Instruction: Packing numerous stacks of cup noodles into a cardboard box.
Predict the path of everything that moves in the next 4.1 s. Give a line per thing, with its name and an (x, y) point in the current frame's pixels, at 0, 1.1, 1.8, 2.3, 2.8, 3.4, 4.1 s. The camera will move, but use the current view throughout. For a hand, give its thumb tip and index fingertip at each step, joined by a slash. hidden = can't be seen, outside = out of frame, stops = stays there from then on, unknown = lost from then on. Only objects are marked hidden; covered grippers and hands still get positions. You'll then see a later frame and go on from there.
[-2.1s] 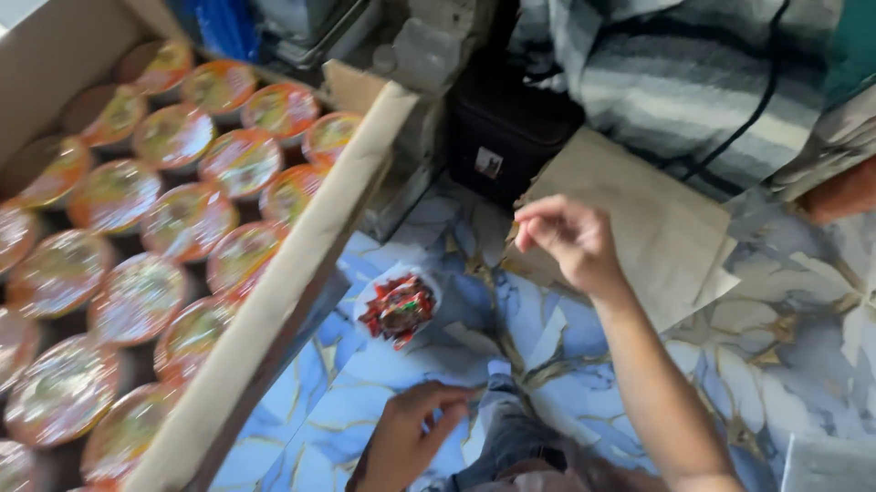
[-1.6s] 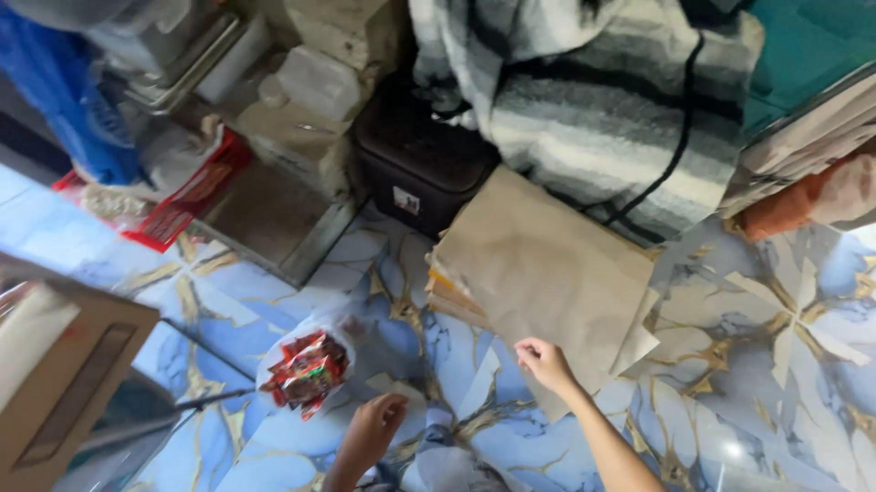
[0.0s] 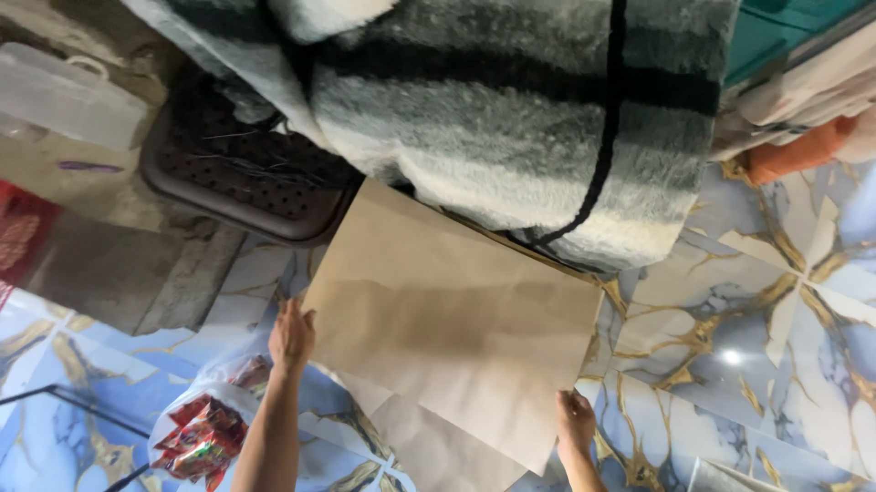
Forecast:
brown paper sheet: (452, 321) hidden hidden outside outside outside outside

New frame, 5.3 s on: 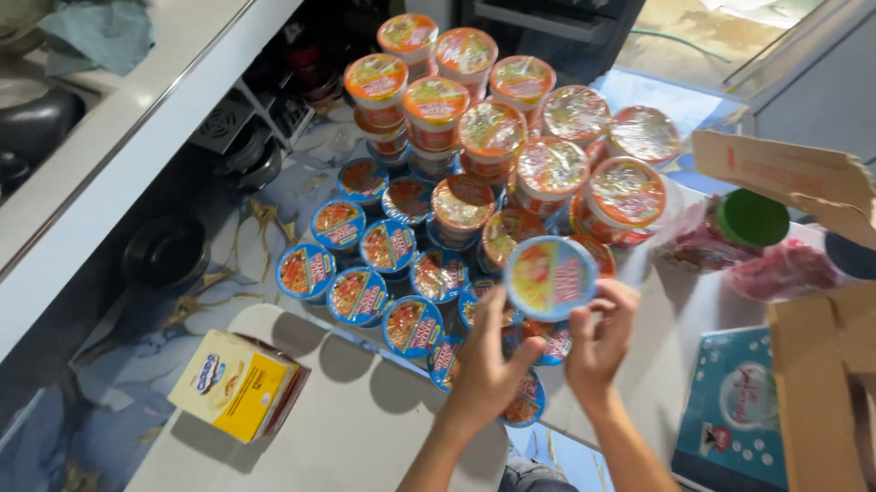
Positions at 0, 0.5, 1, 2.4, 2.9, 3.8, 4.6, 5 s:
blue-lidded noodle cup: (550, 277) (373, 244) (387, 235) stops
orange-lidded noodle cup: (594, 254) (594, 254) (594, 254) outside outside outside stops
orange-lidded noodle cup: (512, 232) (512, 232) (512, 232) (512, 232) (512, 232) (512, 232) (512, 232) (530, 242)
left hand: (538, 336)/(501, 280) (375, 267)/(346, 247) (575, 316)/(551, 275) outside outside outside (530, 294)/(524, 271) (514, 257)/(480, 231)
right hand: (572, 301)/(590, 281) (422, 280)/(424, 253) (636, 272)/(634, 263) outside outside outside (665, 341)/(660, 319) (561, 265)/(572, 228)

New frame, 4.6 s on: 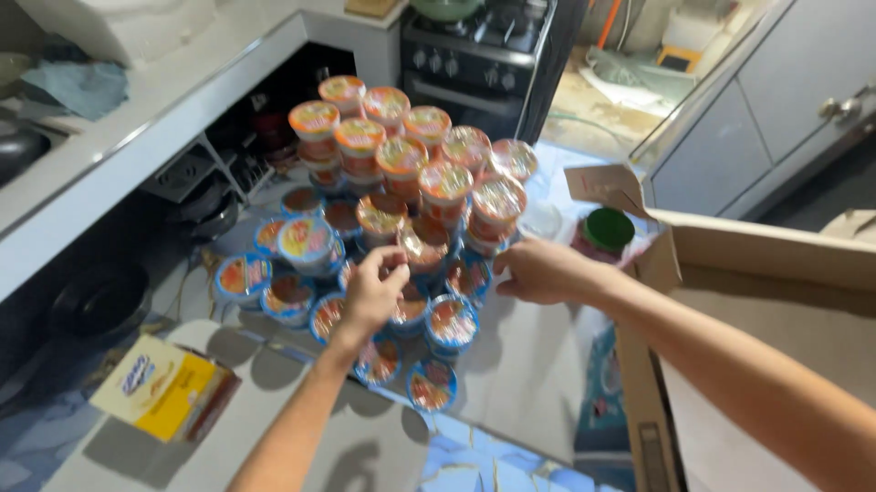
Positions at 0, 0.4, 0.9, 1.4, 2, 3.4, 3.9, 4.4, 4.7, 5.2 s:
orange-lidded noodle cup: (426, 243) (425, 245) (442, 259) (819, 406) outside hidden hidden hidden hidden outside
orange-lidded noodle cup: (382, 213) (382, 213) (382, 213) (382, 213) (382, 213) (382, 213) (383, 203) (386, 248) (461, 279) (790, 389)
left hand: (407, 266)/(405, 251) (412, 257)/(387, 239) (427, 253)/(416, 260) (768, 367)/(729, 362) outside (444, 223)/(441, 206) (370, 198)/(350, 182) (359, 234)/(353, 220) (434, 276)/(424, 258) (794, 382)/(804, 336)
right hand: (503, 292)/(502, 278) (448, 261)/(460, 235) (466, 271)/(471, 250) outside/(851, 362) outside (554, 305)/(547, 284) (392, 250)/(411, 221) (400, 271)/(410, 238) (477, 296)/(486, 244) outside

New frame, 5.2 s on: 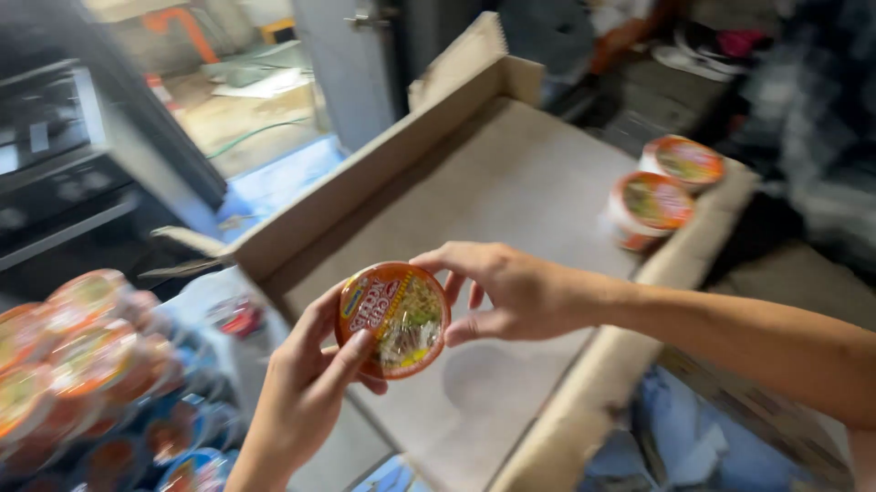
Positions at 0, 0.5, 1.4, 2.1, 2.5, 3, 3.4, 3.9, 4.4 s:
orange-lidded noodle cup: (393, 320) (606, 258) (619, 252) hidden hidden hidden (596, 247) stops
orange-lidded noodle cup: (93, 355) (93, 355) (93, 355) (93, 355) (102, 350) (85, 379) (231, 311) (554, 294) (569, 315)
left hand: (363, 338)/(356, 285) (592, 258)/(573, 238) (548, 259)/(511, 236) (91, 401)/(77, 384) (105, 402)/(60, 392) (107, 412)/(41, 395) (252, 375)/(189, 323) (545, 339)/(509, 261) (570, 364)/(520, 304)
right hand: (448, 346)/(404, 272) (664, 269)/(625, 217) (629, 261)/(597, 226) (142, 415)/(142, 383) (165, 351)/(146, 301) (135, 376)/(131, 342) (286, 295)/(270, 274) (584, 272)/(569, 266) (599, 295)/(583, 284)

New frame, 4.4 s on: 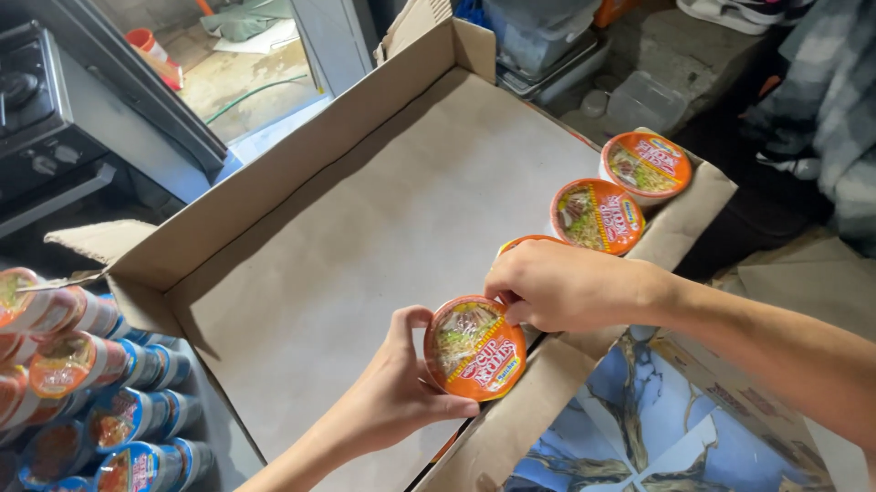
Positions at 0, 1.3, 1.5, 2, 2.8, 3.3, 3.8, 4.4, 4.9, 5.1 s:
orange-lidded noodle cup: (475, 347) hidden hidden hidden (456, 378) stops
orange-lidded noodle cup: outside outside outside outside (164, 409) (350, 432) (332, 467) hidden hidden hidden
left hand: (470, 404)/(432, 324) outside outside outside (193, 458)/(149, 370) (367, 488)/(333, 372) outside/(304, 382) outside outside outside
right hand: (513, 325)/(499, 309) (30, 381)/outside (32, 384)/outside outside (237, 363)/(247, 359) (398, 394)/(402, 373) (326, 399)/(327, 376) outside outside outside

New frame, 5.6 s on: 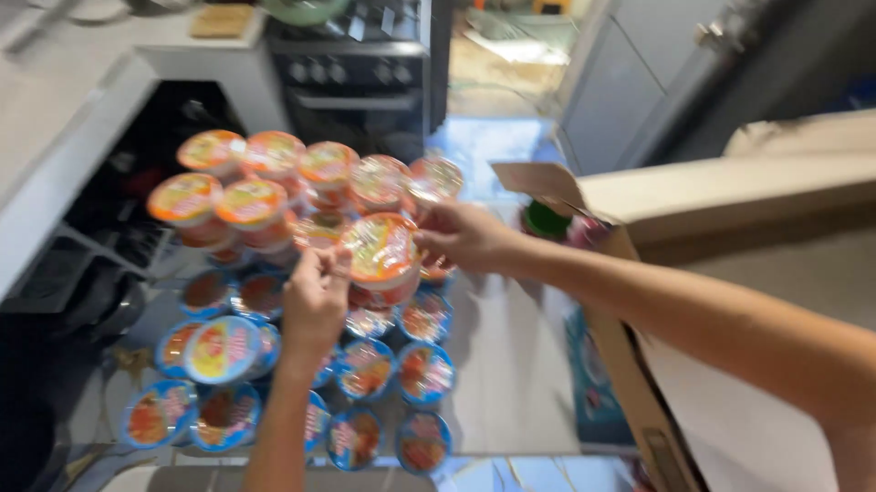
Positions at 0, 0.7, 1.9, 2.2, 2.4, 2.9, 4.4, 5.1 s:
orange-lidded noodle cup: (379, 251) outside outside outside outside stops
orange-lidded noodle cup: (252, 204) (252, 204) (252, 204) (252, 204) (252, 204) (252, 204) (388, 295) outside
left hand: (348, 252)/(339, 273) outside outside outside outside/(799, 430) (352, 290)/(327, 264) (358, 297)/(342, 295) outside
right hand: (415, 237)/(420, 243) outside outside outside (853, 482)/(806, 441) (441, 340)/(434, 324) (431, 282)/(438, 274) outside

